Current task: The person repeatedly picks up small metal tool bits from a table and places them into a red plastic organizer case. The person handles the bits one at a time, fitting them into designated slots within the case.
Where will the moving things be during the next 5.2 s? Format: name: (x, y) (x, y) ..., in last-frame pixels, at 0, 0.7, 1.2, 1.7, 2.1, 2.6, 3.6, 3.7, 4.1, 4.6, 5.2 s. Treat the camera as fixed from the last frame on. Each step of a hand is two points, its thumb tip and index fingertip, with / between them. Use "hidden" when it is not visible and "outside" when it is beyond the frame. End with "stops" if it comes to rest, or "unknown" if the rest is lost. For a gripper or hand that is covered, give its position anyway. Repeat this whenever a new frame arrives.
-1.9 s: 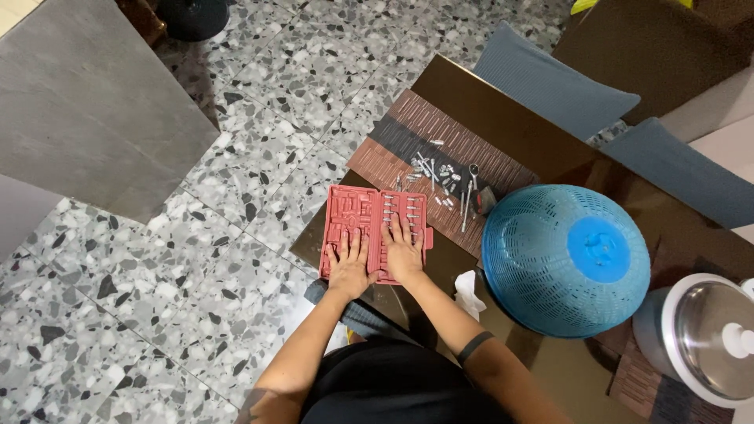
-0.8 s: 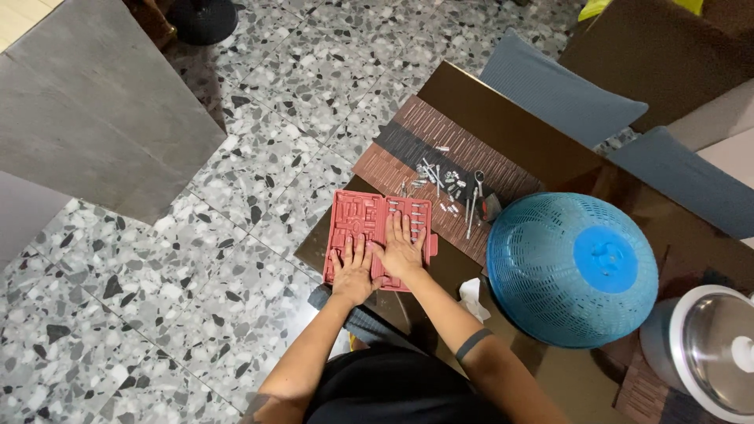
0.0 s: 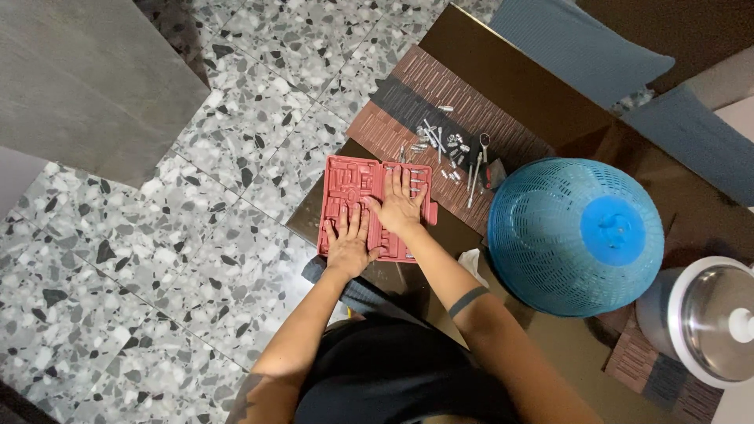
small metal socket bit: hidden hidden hidden (402, 159) (411, 181) (388, 222) (392, 216) (393, 216) (392, 214) stops
left hand: (380, 251)/(367, 212) (380, 251)/(366, 214) (385, 250)/(366, 213) (381, 250)/(366, 213) (382, 250)/(367, 213) (389, 226)/(388, 223) (389, 217)/(391, 218) stops
right hand: (366, 197)/(389, 173) (404, 155)/(410, 151) (402, 157)/(400, 150) (403, 165)/(400, 153) (410, 181)/(409, 180) (389, 223)/(391, 222) (395, 218)/(396, 213) (396, 217)/(396, 213) (395, 216)/(396, 215) (397, 211)/(394, 220) (397, 208)/(393, 222)

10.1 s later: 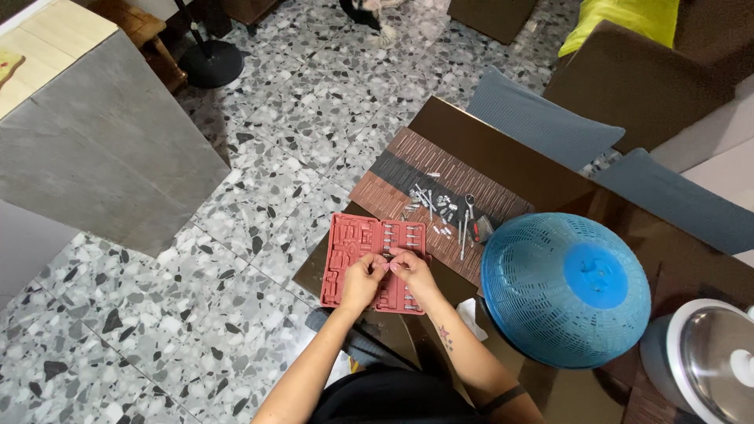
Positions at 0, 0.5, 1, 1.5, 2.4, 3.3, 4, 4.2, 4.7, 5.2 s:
left hand: (386, 266)/(387, 263) (384, 262)/(386, 270) (382, 261)/(384, 273) (382, 309)/(368, 269) stops
right hand: (390, 266)/(390, 265) (389, 268)/(389, 264) (383, 269)/(386, 261) (397, 269)/(399, 266) (394, 282)/(384, 266) (399, 287)/(384, 266) (396, 279)/(385, 259) (396, 281)/(384, 257) (397, 281)/(385, 255) (396, 282)/(386, 250)

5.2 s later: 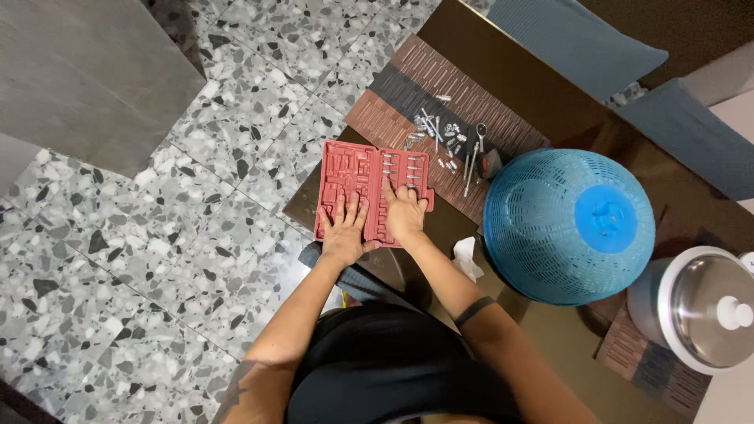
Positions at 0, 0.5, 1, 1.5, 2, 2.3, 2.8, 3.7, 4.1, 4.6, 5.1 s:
small metal socket bit: hidden hidden hidden hidden hidden hidden hidden (428, 136) (407, 177) (390, 206) (388, 207)
right hand: (395, 218)/(385, 183) (397, 212)/(384, 185) (398, 198)/(386, 173) (407, 181)/(404, 162) (410, 142)/(411, 140) (413, 147)/(414, 145) (418, 148)/(413, 143) (430, 134)/(429, 128) (414, 177)/(413, 175) (395, 200)/(394, 197) (392, 207)/(389, 202)

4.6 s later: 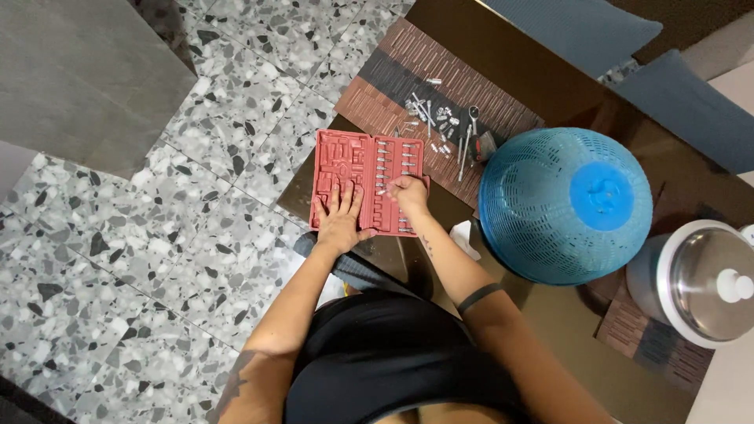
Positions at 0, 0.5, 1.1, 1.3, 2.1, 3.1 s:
right hand: (388, 187)/(388, 184) (386, 194)/(382, 189) (392, 215)/(379, 195) (388, 217)/(377, 196) (384, 224)/(376, 192) (390, 227)/(377, 196)

